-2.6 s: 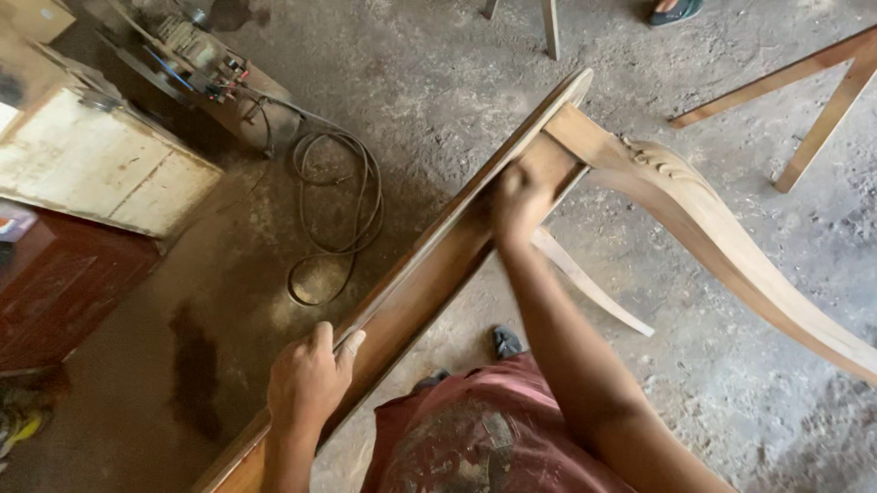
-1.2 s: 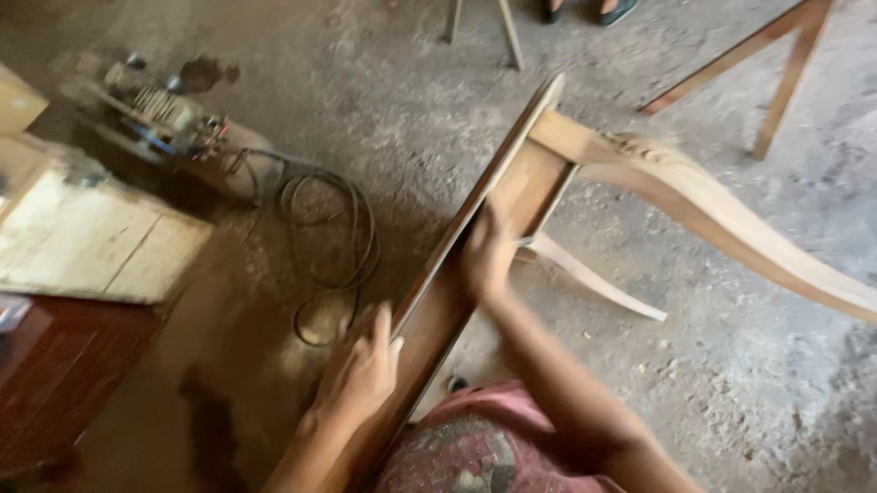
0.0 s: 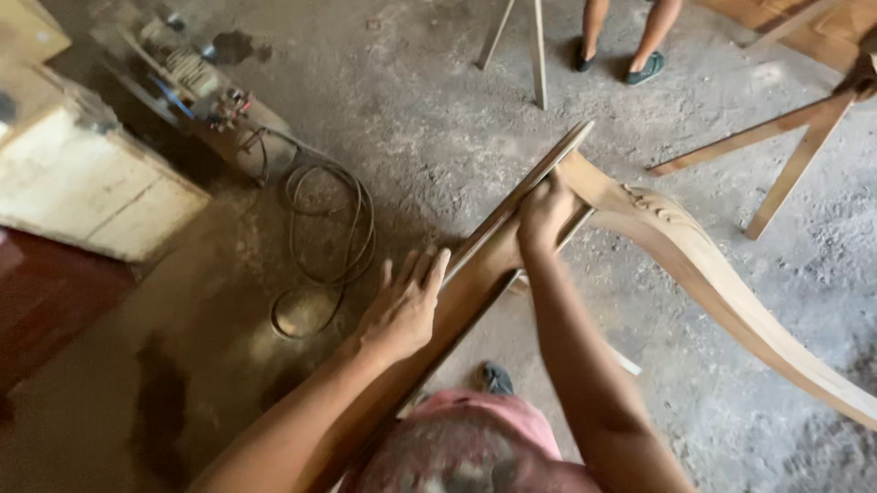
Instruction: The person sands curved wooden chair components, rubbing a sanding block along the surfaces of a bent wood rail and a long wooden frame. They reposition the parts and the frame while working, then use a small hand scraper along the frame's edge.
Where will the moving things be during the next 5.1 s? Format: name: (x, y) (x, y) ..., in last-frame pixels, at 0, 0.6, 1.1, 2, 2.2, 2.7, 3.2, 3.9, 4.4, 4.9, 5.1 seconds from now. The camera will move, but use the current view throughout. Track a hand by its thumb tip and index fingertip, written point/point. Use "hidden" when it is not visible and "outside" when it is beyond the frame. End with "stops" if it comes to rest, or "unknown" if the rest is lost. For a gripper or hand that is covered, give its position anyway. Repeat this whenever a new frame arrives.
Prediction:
folded piece of sandpaper: hidden hidden hidden hidden (534, 221) (546, 225) (542, 234) (551, 213) (561, 189) (573, 220) (554, 190)
right hand: (536, 190)/(540, 170) (532, 197)/(531, 176) (539, 194)/(530, 185) (531, 236)/(519, 213) (520, 235)/(518, 219) (540, 208)/(529, 202) (541, 218)/(529, 204) (545, 211)/(525, 199) (572, 203)/(551, 192) (569, 213)/(547, 204) (553, 218)/(540, 206)

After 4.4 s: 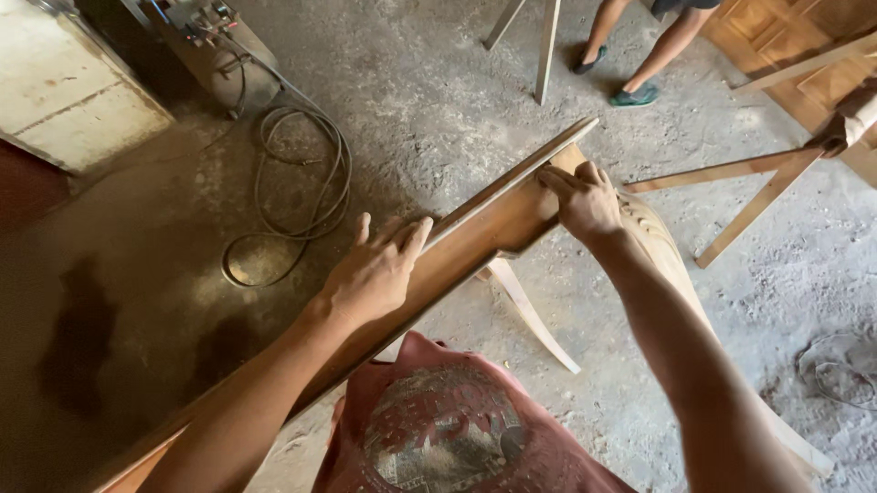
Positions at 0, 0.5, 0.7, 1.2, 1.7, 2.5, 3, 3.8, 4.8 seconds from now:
folded piece of sandpaper: (551, 181) (556, 213) (545, 180) (425, 319) (383, 425) (489, 371) (537, 290) (501, 274) (534, 201)
left hand: (404, 262)/(424, 215) (400, 260)/(413, 218) (412, 256)/(422, 216) (443, 377)/(406, 327) (357, 435)/(360, 409) (479, 396)/(492, 365) (528, 299)/(524, 291) (497, 288)/(497, 293) (486, 223)/(463, 175)
right hand: (559, 197)/(540, 182) (554, 206)/(535, 193) (538, 207)/(528, 193) (415, 328)/(405, 314) (402, 404)/(400, 392) (502, 348)/(486, 347) (575, 312)/(553, 273) (512, 308)/(505, 265) (529, 190)/(528, 182)

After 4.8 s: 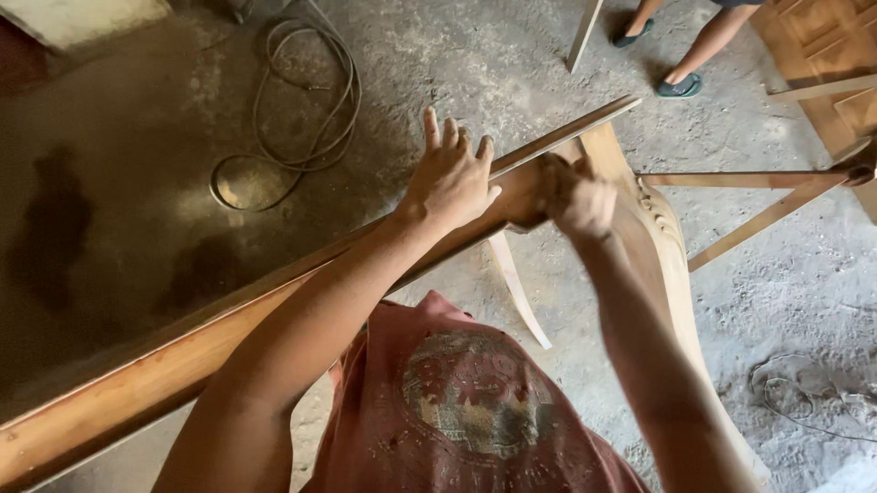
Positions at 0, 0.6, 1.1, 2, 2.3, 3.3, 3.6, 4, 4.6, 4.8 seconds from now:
folded piece of sandpaper: (552, 175) (551, 186) (572, 168) (583, 155) (584, 159) (582, 157) (580, 157) (644, 254) (581, 278) (576, 290)
left hand: (499, 190)/(485, 133) (499, 192)/(486, 134) (498, 188)/(483, 136) (493, 185)/(474, 136) (493, 187)/(475, 133) (486, 193)/(472, 148) (485, 186)/(475, 140) (517, 195)/(519, 152) (573, 301)/(571, 275) (567, 293)/(560, 286)
right hand: (550, 163)/(550, 154) (554, 169)/(553, 162) (562, 164)/(561, 157) (584, 161)/(587, 161) (588, 168)/(586, 170) (585, 161)/(583, 160) (587, 164)/(585, 164) (614, 255)/(632, 227) (596, 292)/(580, 281) (592, 285)/(588, 282)

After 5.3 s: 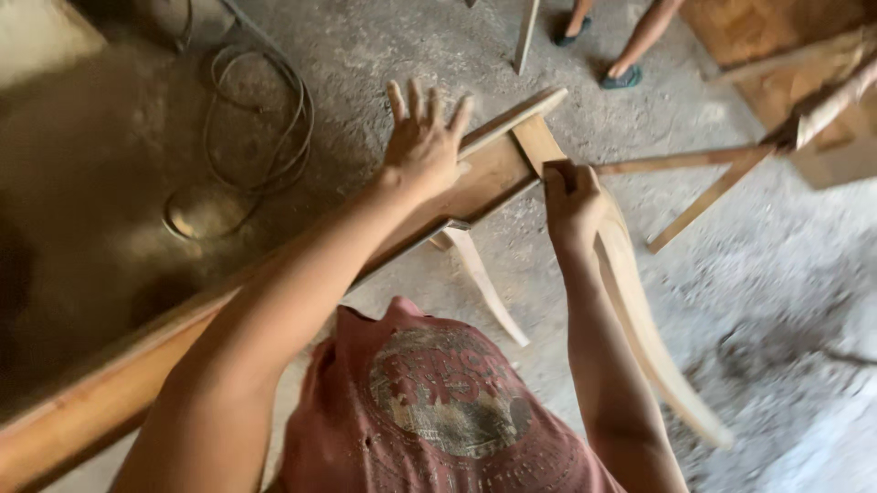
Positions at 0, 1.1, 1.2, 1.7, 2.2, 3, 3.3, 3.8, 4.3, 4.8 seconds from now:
folded piece of sandpaper: (558, 173) (529, 149) (530, 150) (525, 141) (536, 155) (523, 139) (521, 187) (519, 264) (558, 376) (629, 462)
left hand: (482, 167)/(474, 96) (440, 155)/(439, 158) (439, 154)/(439, 159) (433, 156)/(438, 163) (438, 158)/(439, 166) (440, 152)/(441, 156) (454, 205)/(468, 175) (362, 314)/(337, 273) (360, 323)/(329, 284) (452, 320)/(433, 287)
right hand: (546, 176)/(550, 181) (534, 137)/(542, 143) (534, 138)/(545, 145) (522, 133)/(533, 140) (519, 129)/(531, 138) (532, 146)/(542, 152) (559, 200)/(563, 193) (511, 264)/(526, 274) (551, 369)/(557, 370) (628, 460)/(635, 464)

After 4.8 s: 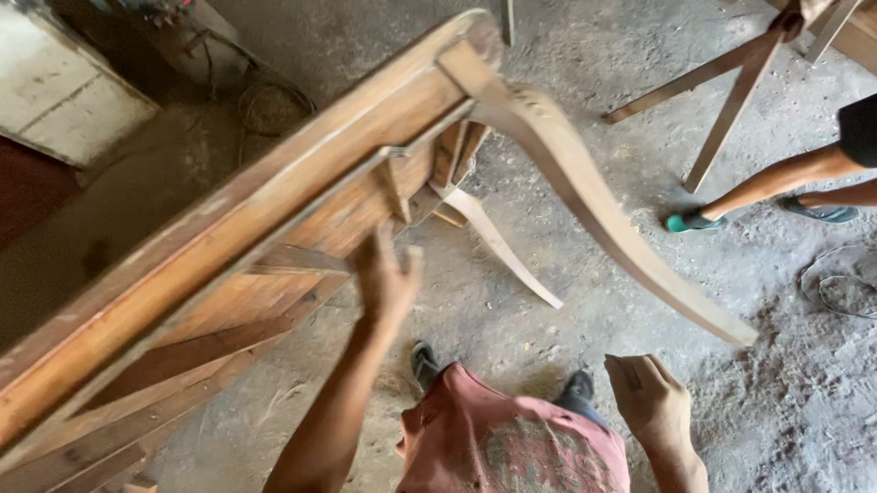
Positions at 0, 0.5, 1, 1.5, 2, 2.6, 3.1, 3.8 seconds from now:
folded piece of sandpaper: (625, 370) (853, 417) outside (859, 199) (793, 96) outside outside (188, 22)
left hand: (415, 247)/(389, 217) (667, 256)/(633, 232) (633, 242)/(612, 236) (625, 246)/(615, 240) (630, 230)/(617, 226) outside outside (198, 24)/(174, 26)
right hand: (624, 367)/(632, 371) (819, 388)/(829, 396) outside (836, 209)/(843, 206) (790, 98)/(797, 92) outside outside outside

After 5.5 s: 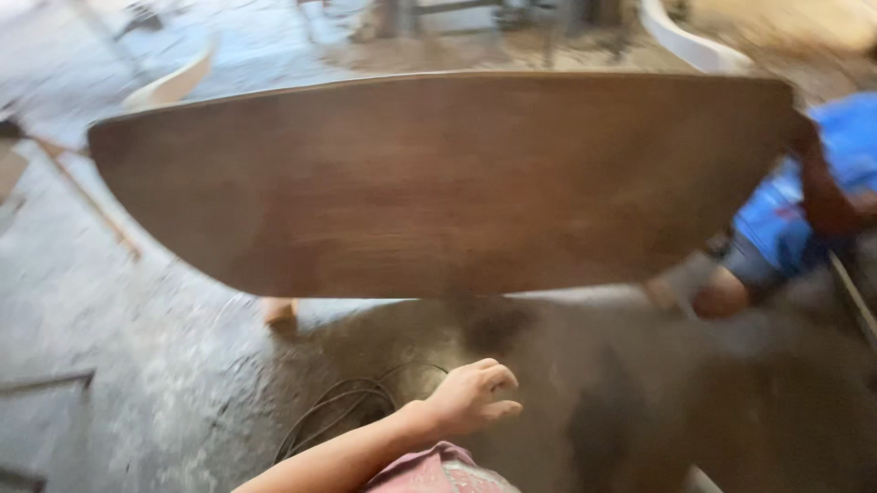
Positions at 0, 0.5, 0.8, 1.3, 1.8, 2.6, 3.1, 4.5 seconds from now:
folded piece of sandpaper: hidden hidden (168, 288) (138, 225) (67, 248) outside (0, 134) hidden
small hand scraper with dark handle: hidden (330, 301) (255, 272) (196, 137) (147, 97) (195, 99) (200, 108) (223, 34)
left hand: (515, 410)/(511, 387) (279, 273)/(279, 276) (185, 268)/(187, 271) (152, 216)/(142, 213) (83, 236)/(74, 235) outside (14, 137)/(19, 130) (201, 8)/(212, 8)
right hand: (611, 423)/(636, 423) (339, 311)/(346, 298) (260, 275)/(266, 263) (195, 153)/(194, 144) (149, 104)/(151, 93) (188, 105)/(200, 106) (189, 118)/(199, 122) (218, 34)/(225, 36)

